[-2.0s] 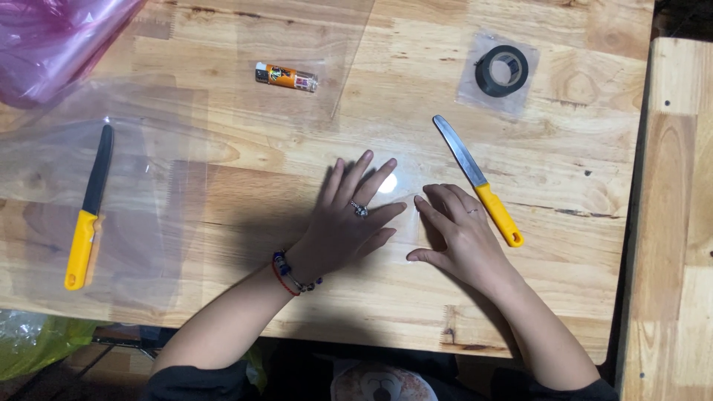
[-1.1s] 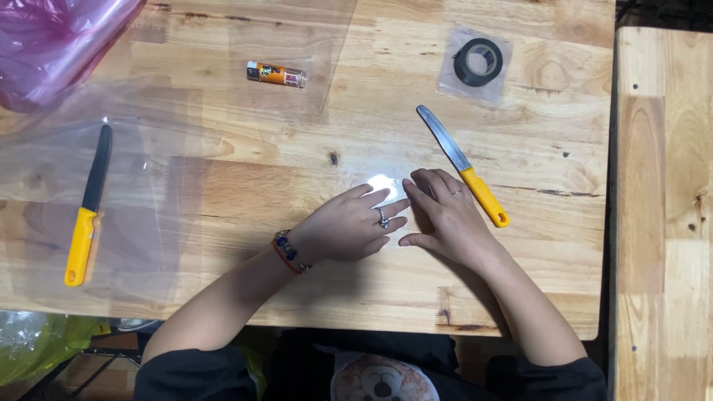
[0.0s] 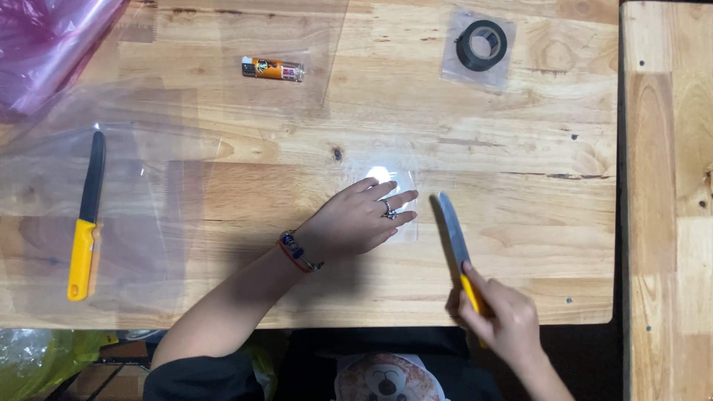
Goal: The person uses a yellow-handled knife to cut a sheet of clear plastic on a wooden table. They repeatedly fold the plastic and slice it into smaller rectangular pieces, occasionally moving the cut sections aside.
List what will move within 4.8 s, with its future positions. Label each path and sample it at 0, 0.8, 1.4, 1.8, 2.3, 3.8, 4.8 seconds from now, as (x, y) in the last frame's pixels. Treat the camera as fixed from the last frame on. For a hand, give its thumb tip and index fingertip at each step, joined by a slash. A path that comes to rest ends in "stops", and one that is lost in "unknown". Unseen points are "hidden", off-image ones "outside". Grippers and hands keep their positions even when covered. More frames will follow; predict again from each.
yellow-handled knife: (465, 271) (425, 294) (422, 288) (426, 293) (417, 263) (416, 245) (418, 235)
right hand: (464, 293)/(466, 268) (427, 313)/(429, 292) (423, 303)/(425, 282) (427, 309)/(429, 290) (419, 280)/(420, 258) (418, 260)/(418, 238) (417, 255)/(417, 235)

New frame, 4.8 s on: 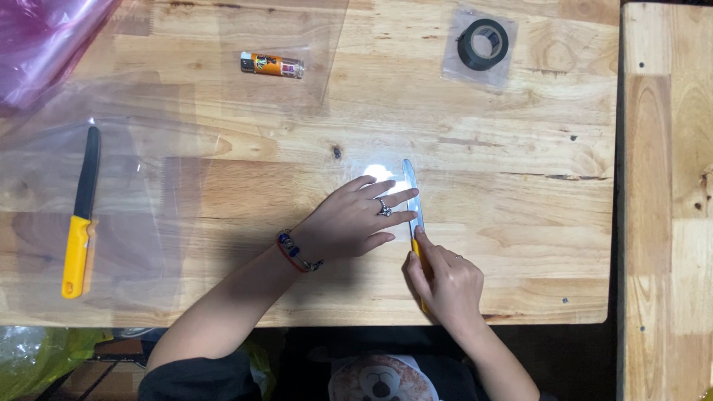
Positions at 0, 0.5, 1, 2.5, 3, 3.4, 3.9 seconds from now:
yellow-handled knife: (418, 235) (458, 195) (470, 200) stops
black tape roll: (482, 45) (482, 45) (482, 45) (542, 21) (497, 48) (496, 58) (546, 33)
small clear plastic piece: (385, 202) (385, 204) (388, 208) (479, 46) (485, 41) (476, 49) (473, 56)
left hand: (392, 238)/(414, 216) (394, 239)/(409, 215) (396, 244)/(387, 236) (480, 30)/(468, 40) outside/(452, 22) (477, 41)/(454, 26) (455, 44)/(454, 37)
right hand: (416, 255)/(416, 235) (454, 218)/(460, 194) (401, 206)/(401, 186) (529, 44)/(541, 35) (484, 77)/(497, 64) (480, 86)/(500, 73) (534, 52)/(546, 53)

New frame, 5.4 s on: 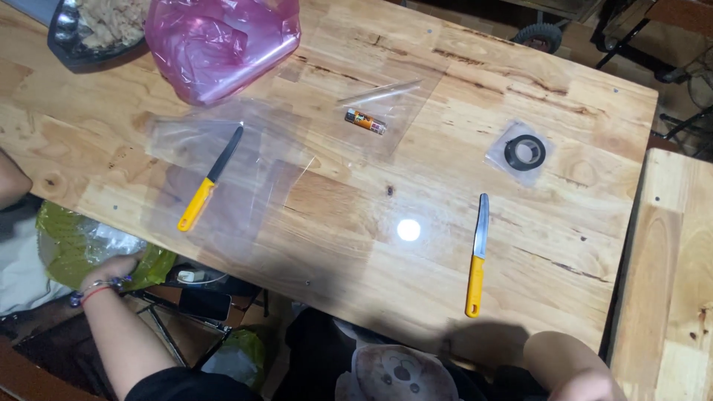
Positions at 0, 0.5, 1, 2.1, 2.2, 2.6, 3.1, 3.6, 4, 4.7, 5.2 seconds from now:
orange lighter: (365, 121) (365, 121) (365, 121) (357, 111) (351, 114) (356, 117) stops
clear plastic sheet: hidden hidden hidden (363, 200) (376, 211) (442, 220) (434, 241) (419, 241) (405, 243) (397, 244) (399, 247)
left hand: (149, 247)/(135, 259) (210, 154)/(213, 151) (373, 89)/(373, 93) (366, 119)/(359, 94) (362, 112)/(355, 89) (436, 232)/(445, 199) (425, 257)/(436, 229) (411, 217)/(408, 212) (405, 218)/(403, 210) (415, 240)/(422, 225) (415, 242)/(422, 221)

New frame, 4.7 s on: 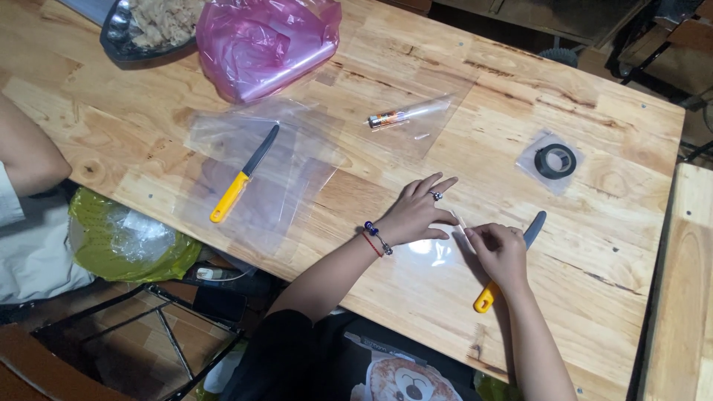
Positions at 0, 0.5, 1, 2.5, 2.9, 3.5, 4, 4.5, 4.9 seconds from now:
clear plastic sheet: (428, 243) (429, 246) (424, 240) (433, 226) (432, 225) (435, 224) (434, 221) (439, 220) (441, 220)
left hand: (447, 238)/(454, 224) (447, 241)/(454, 220) (443, 238)/(453, 216) (422, 233)/(433, 220) (421, 234)/(427, 201) (422, 235)/(436, 214) (423, 237)/(434, 196) (455, 265)/(449, 261) (444, 238)/(439, 234)
right hand: (464, 232)/(472, 235) (466, 233)/(473, 236) (453, 246)/(452, 233) (452, 246)/(454, 229) stops

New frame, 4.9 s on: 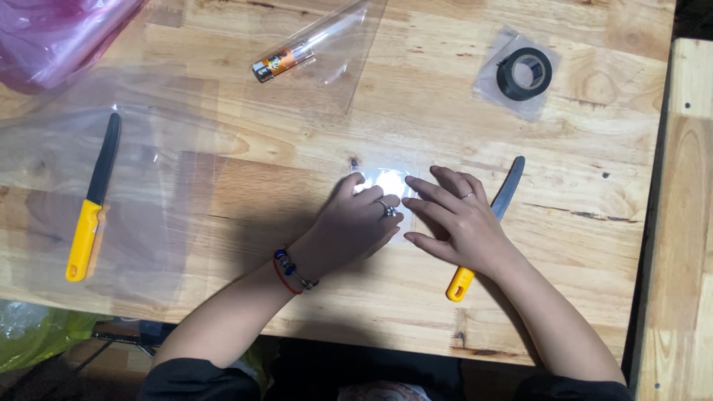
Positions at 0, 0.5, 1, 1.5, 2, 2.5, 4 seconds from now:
yellow-handled knife: (487, 229) (487, 229) (487, 229) (487, 229) (487, 229) (487, 229) (465, 303)
left hand: (396, 223)/(388, 220) (398, 229)/(395, 205) (397, 232)/(403, 209) (399, 234)/(408, 216) (399, 238)/(408, 226) (396, 226)/(410, 242) (402, 232)/(416, 213)
right hand: (406, 235)/(407, 206) (409, 239)/(409, 200) (407, 240)/(415, 184) (412, 222)/(414, 186) (421, 194)/(415, 183) (409, 213)/(414, 183) (467, 330)/(466, 304)

